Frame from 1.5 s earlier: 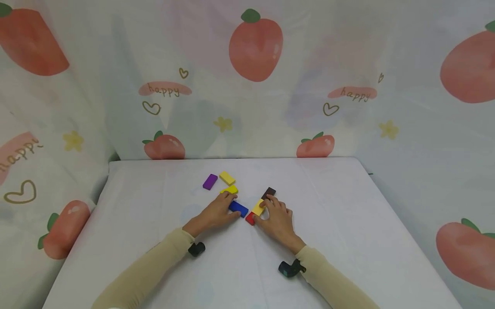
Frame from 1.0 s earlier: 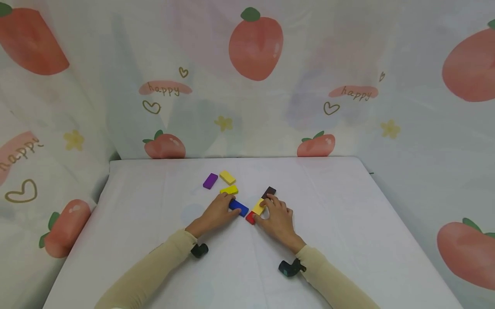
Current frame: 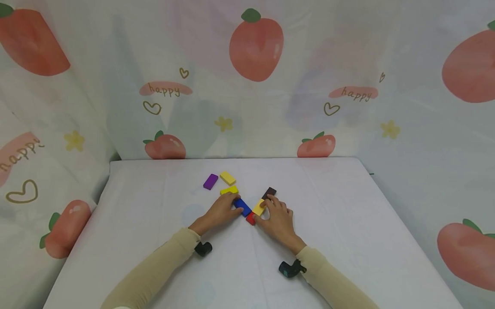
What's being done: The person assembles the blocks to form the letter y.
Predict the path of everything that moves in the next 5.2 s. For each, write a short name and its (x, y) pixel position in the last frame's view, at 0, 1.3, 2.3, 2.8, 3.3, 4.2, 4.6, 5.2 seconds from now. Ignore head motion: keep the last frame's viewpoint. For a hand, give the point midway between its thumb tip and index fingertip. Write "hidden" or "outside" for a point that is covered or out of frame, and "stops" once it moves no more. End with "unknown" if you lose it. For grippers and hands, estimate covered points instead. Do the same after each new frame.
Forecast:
left hand: (251, 203) (251, 203) (248, 203) (243, 197) (236, 190) (237, 186) (239, 189) (240, 191)

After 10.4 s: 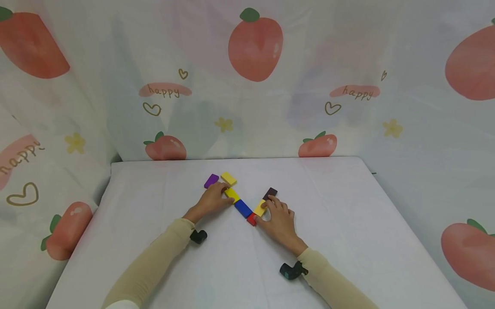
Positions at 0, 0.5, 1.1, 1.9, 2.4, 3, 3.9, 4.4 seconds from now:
left hand: (241, 194) (241, 194) (241, 194) (240, 194) (237, 191) (231, 178) (236, 178) (239, 181)

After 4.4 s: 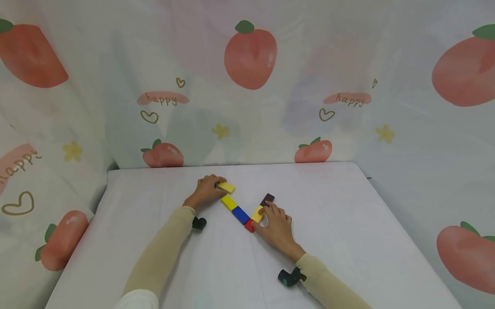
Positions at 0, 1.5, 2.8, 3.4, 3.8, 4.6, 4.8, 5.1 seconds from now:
pale yellow block: (226, 186) (221, 184) (229, 209) (231, 220) (233, 226) (238, 232) stops
left hand: (236, 187) (229, 185) (237, 210) (240, 221) (241, 227) (246, 235) stops

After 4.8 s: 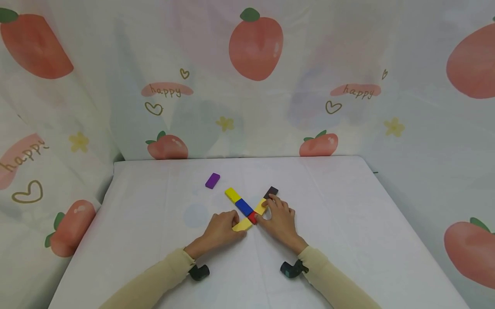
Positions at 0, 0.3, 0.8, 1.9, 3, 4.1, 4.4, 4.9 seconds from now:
left hand: (251, 228) (252, 229) (252, 227) (253, 229) (238, 204) (224, 184) (221, 181) (220, 178)

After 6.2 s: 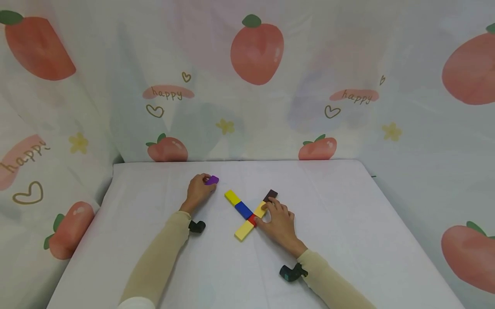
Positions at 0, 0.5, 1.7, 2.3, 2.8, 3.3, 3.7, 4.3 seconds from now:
purple block: (211, 180) (210, 183) (215, 195) (219, 205) (222, 214) (224, 223) (226, 230) (228, 236)
left hand: (222, 181) (221, 183) (228, 194) (232, 204) (233, 215) (235, 224) (238, 230) (239, 237)

